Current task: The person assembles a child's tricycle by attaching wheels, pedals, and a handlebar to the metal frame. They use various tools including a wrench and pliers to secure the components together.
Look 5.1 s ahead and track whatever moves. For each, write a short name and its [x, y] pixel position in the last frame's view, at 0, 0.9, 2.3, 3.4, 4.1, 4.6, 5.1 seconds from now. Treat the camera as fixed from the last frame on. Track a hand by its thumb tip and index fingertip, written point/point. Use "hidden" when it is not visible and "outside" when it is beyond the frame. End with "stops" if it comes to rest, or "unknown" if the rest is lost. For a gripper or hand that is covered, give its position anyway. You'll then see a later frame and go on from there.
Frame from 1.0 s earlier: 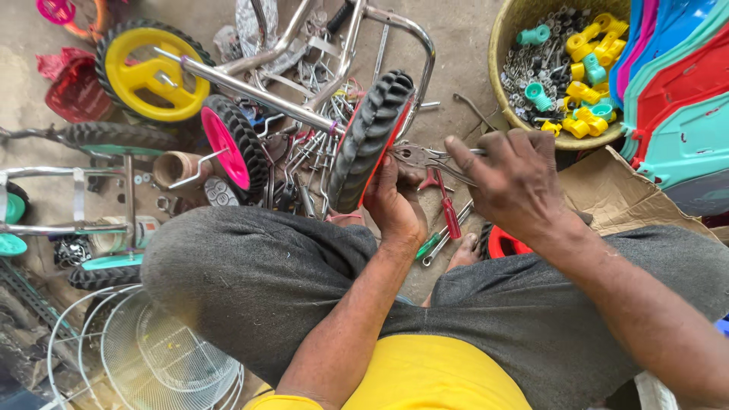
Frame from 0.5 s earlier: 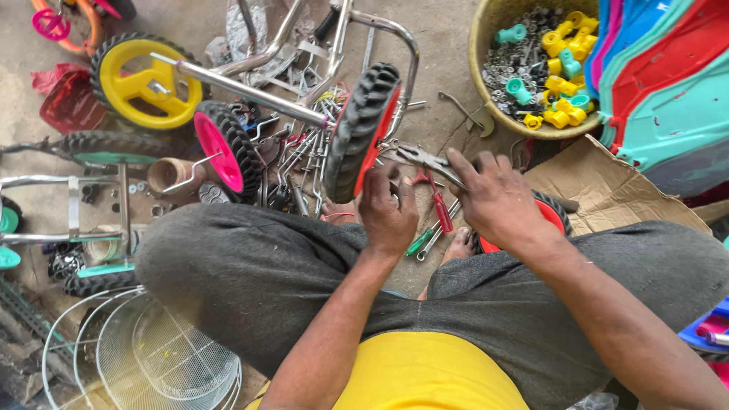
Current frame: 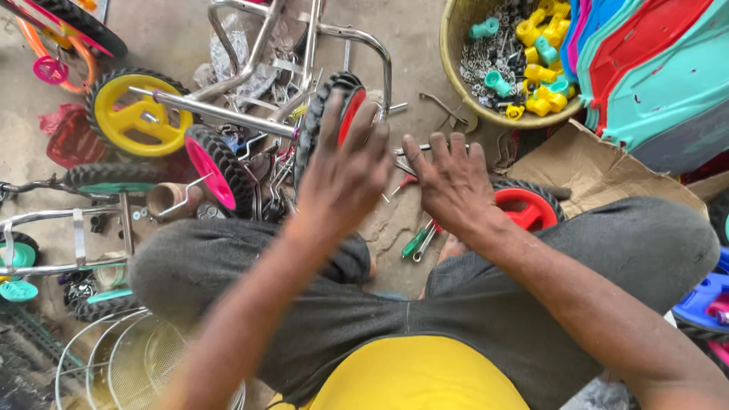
chrome tricycle frame: [268, 97] [276, 85] [270, 86] [276, 84] [265, 92] [252, 95] [261, 102]
red wheel with black tire: [330, 131] [339, 124] [335, 122] [344, 158] [337, 149] [347, 143] [369, 152]
metal pliers: [410, 163] [409, 149] [411, 165] [472, 128] [422, 133] stops
metal socket wrench: hidden hidden hidden hidden hidden [429, 143] [424, 101]
left hand: [382, 157]/[384, 147] [369, 137]/[345, 143] [385, 141]/[377, 129] [408, 59]/[422, 44] [304, 110]/[290, 129] [227, 89]/[211, 87] [126, 121]/[164, 113]
right hand: [427, 173]/[410, 132] [437, 166]/[417, 125] [421, 172]/[427, 159] [452, 169]/[463, 138] [365, 194]/[369, 177] [411, 160]/[422, 161] [441, 80]/[414, 85]

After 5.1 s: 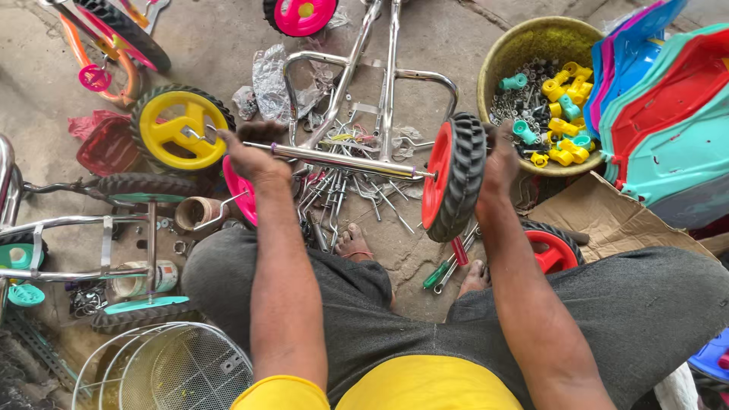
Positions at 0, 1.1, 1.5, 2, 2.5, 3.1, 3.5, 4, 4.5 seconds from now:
chrome tricycle frame: [355, 125] [407, 80] [417, 61] [410, 63] [415, 85] [408, 58] [403, 62] [400, 77] [407, 76]
red wheel with black tire: [453, 177] [431, 215] [442, 180] [438, 149] [438, 148] [440, 135] [431, 137] [423, 149] [430, 152]
hammer with dark handle: [547, 230] [547, 230] [547, 230] [547, 230] [538, 207] [492, 204] [443, 206] [434, 218] [442, 213]
left hand: [217, 131]/[249, 128] [421, 107]/[425, 125] [436, 90]/[440, 107] [461, 89]/[443, 111] [483, 109]/[465, 123] [459, 44]/[447, 72] [471, 56]/[453, 82] [471, 89]/[447, 111] [478, 94]/[454, 110]
right hand: [510, 123]/[480, 125] [482, 190]/[474, 192] [433, 188]/[446, 182] [446, 169]/[447, 170] [507, 216]/[517, 207] [471, 217]/[483, 212] [426, 224]/[431, 223] [423, 235]/[433, 232] [430, 229]/[432, 226]

